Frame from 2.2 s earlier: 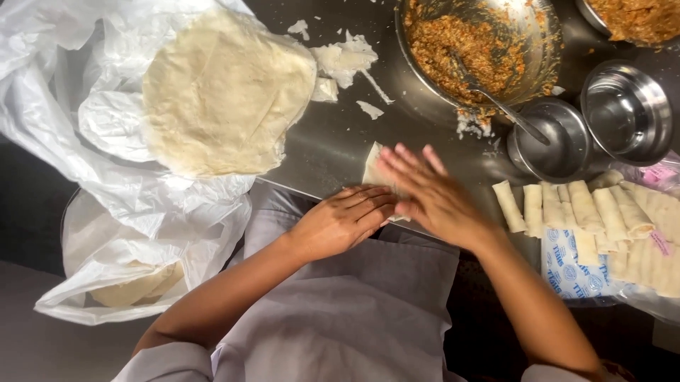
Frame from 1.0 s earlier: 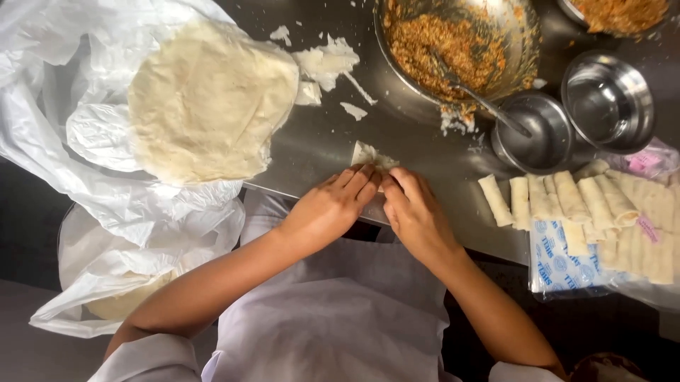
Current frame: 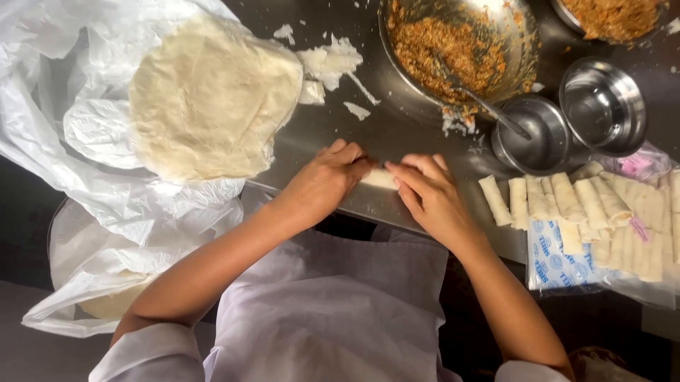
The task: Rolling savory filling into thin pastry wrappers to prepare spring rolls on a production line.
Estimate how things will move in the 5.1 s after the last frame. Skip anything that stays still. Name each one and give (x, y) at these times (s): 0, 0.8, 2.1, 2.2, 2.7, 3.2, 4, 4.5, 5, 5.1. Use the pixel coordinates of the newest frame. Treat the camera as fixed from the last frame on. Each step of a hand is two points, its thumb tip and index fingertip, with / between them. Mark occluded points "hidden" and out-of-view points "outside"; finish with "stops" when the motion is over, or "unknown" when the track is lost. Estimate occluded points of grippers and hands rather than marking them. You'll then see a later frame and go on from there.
small rolled spring roll: (379, 178) (409, 247) hidden hidden hidden hidden hidden hidden hidden hidden
thin round pastry wrapper: hidden hidden (217, 86) (227, 93) (243, 90) (397, 146) (376, 231) (379, 186) stops
metal fork: (478, 100) (478, 100) (478, 100) (478, 100) (478, 100) (478, 100) (478, 100) (462, 85) (461, 63) (461, 67)
left hand: (366, 175)/(369, 180) (396, 249)/(407, 231) (271, 110)/(261, 91) (229, 90)/(204, 61) (251, 107)/(253, 99) (356, 159)/(361, 134) (342, 198)/(345, 189) (341, 225)/(360, 218) stops
right hand: (400, 187)/(387, 176) (403, 256)/(407, 218) (419, 203)/(418, 175) (418, 203)/(417, 176) (416, 208)/(421, 178) (439, 178)/(435, 167) (438, 200)/(431, 186) (473, 97)/(468, 89) (477, 78)/(468, 70) (473, 75)/(464, 68)

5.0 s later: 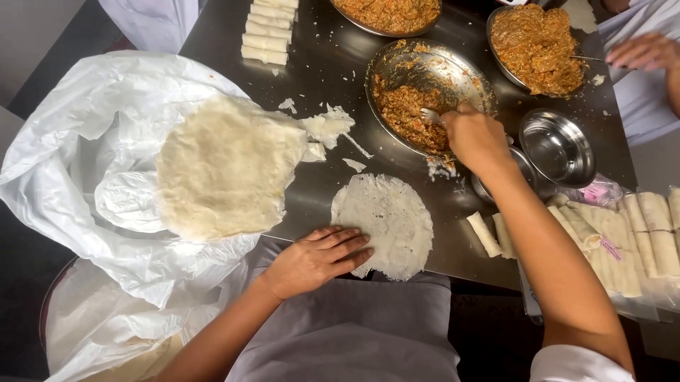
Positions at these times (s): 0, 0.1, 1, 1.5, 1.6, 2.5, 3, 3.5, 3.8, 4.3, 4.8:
thin round pastry wrapper: (384, 225) (384, 227) (380, 224) (380, 205) (383, 214) (388, 224) stops
metal fork: (440, 119) (441, 123) (468, 133) (483, 135) (483, 135) (485, 141) (502, 161) (497, 178) (484, 166) (505, 150) (491, 163)
left hand: (355, 260)/(370, 253) (357, 262)/(371, 254) (342, 257)/(359, 269) (396, 222)/(384, 221) (396, 240)/(390, 232) (388, 254)/(395, 233) (378, 167)/(377, 150) (384, 147)/(390, 132) (377, 148)/(381, 134) stops
right hand: (455, 130)/(446, 124) (452, 128)/(443, 123) (476, 145)/(468, 144) (390, 238)/(391, 224) (394, 248)/(392, 236) (502, 157)/(499, 149) (520, 190)/(512, 169) (511, 204)/(503, 188) (505, 192)/(490, 175) (531, 175)/(515, 161) (523, 206)/(503, 177)

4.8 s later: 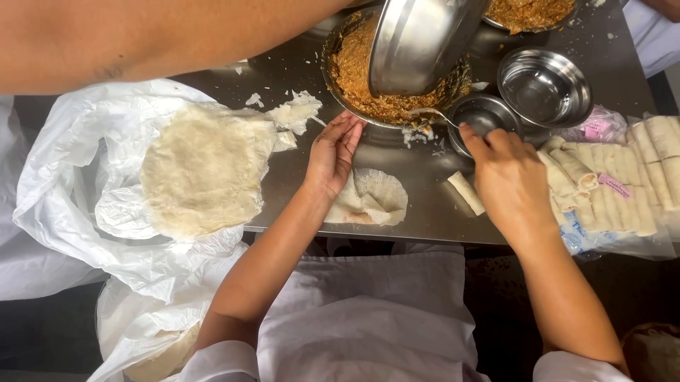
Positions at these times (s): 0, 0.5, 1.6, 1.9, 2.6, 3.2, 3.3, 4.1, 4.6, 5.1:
metal fork: (448, 120) (424, 109) (428, 95) (513, 49) (494, 15) outside (472, 7) outside (482, 64) (410, 41)
right hand: (494, 159)/(467, 132) (457, 153)/(438, 128) (457, 104)/(436, 93) (543, 74)/(520, 62) (411, 21)/(415, 34) (503, 19)/(499, 30) (487, 36)/(484, 41) outside (503, 53)/(513, 68) (429, 36)/(429, 41)

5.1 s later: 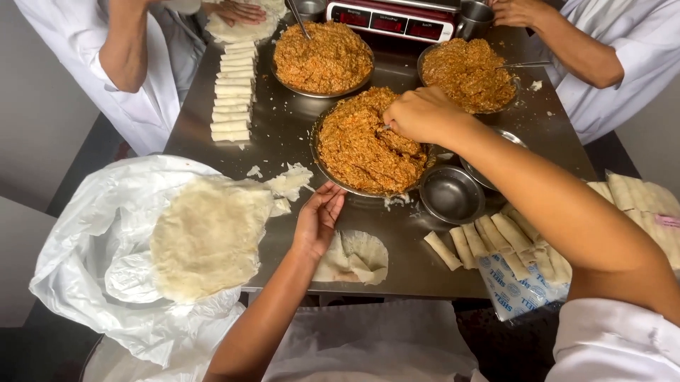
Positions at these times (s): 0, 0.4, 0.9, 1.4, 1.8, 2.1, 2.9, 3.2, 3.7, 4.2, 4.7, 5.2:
metal fork: (386, 127) (453, 97) (402, 94) (415, 113) (428, 137) (428, 137) (428, 137) (428, 137) (420, 129) (471, 154) (430, 109) (423, 71)
right hand: (399, 127)/(400, 129) (475, 117)/(477, 118) (426, 98)/(414, 97) (443, 115)/(437, 121) (462, 111)/(461, 115) (438, 140)/(437, 137) unknown

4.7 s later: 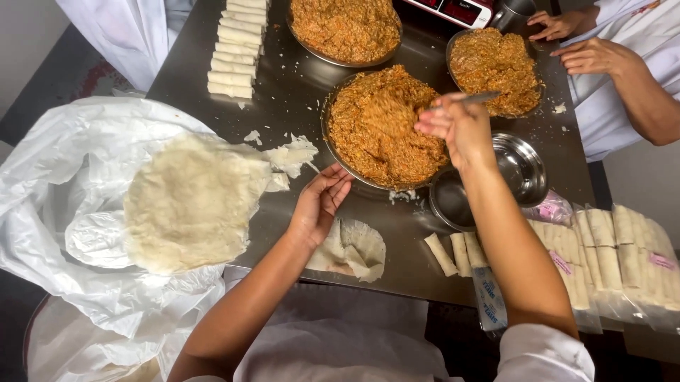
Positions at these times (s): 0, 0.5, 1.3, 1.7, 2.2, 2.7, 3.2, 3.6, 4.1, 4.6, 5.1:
thin round pastry wrapper: (350, 250) (350, 250) (345, 247) (347, 248) (347, 253) (343, 255) (348, 233) stops
metal fork: (459, 102) (468, 59) (424, 136) (424, 136) (424, 136) (424, 136) hidden hidden hidden hidden hidden
left hand: (337, 180)/(343, 165) (339, 177)/(341, 166) (333, 278)/(336, 259) (330, 274)/(331, 262) (321, 274)/(324, 271) (320, 236)/(320, 233) (311, 230)/(316, 220) (324, 286)/(331, 283) (329, 306)/(334, 304) (321, 305)/(321, 302) (311, 308)/(308, 304)
right hand: (448, 100)/(437, 103) (469, 58)/(454, 67) (382, 256)/(381, 235) (371, 283)/(363, 277) (376, 290)/(366, 283) (371, 244)/(372, 240) (389, 240)/(379, 227) (407, 270)/(399, 263) (397, 257)/(388, 251) stops

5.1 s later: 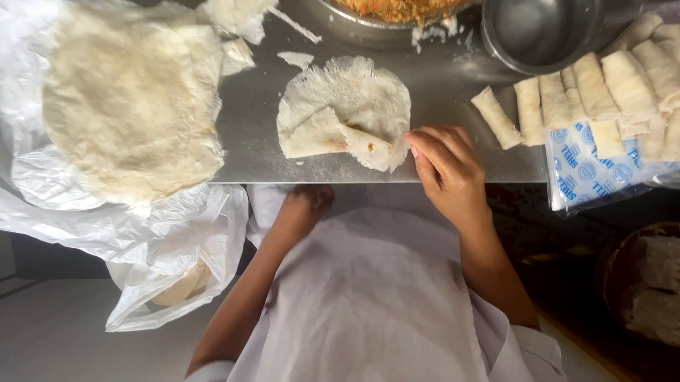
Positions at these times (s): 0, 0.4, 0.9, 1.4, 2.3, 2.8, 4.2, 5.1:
thin round pastry wrapper: (344, 115) (350, 120) (350, 126) (338, 126) (341, 129) (336, 137) (327, 118) (312, 122)
left hand: (335, 201)/(330, 197) (330, 152)/(325, 155) (321, 158)/(323, 157) (320, 174)/(314, 161) (310, 163)/(311, 166) (313, 198)/(315, 198) (331, 159)/(331, 137) (277, 167)/(277, 170)
right hand: (417, 142)/(403, 136) (375, 184)/(373, 163) (385, 180)/(382, 165) (394, 130)/(379, 115) outside outside (349, 155)/(339, 133) (352, 155)/(328, 143)

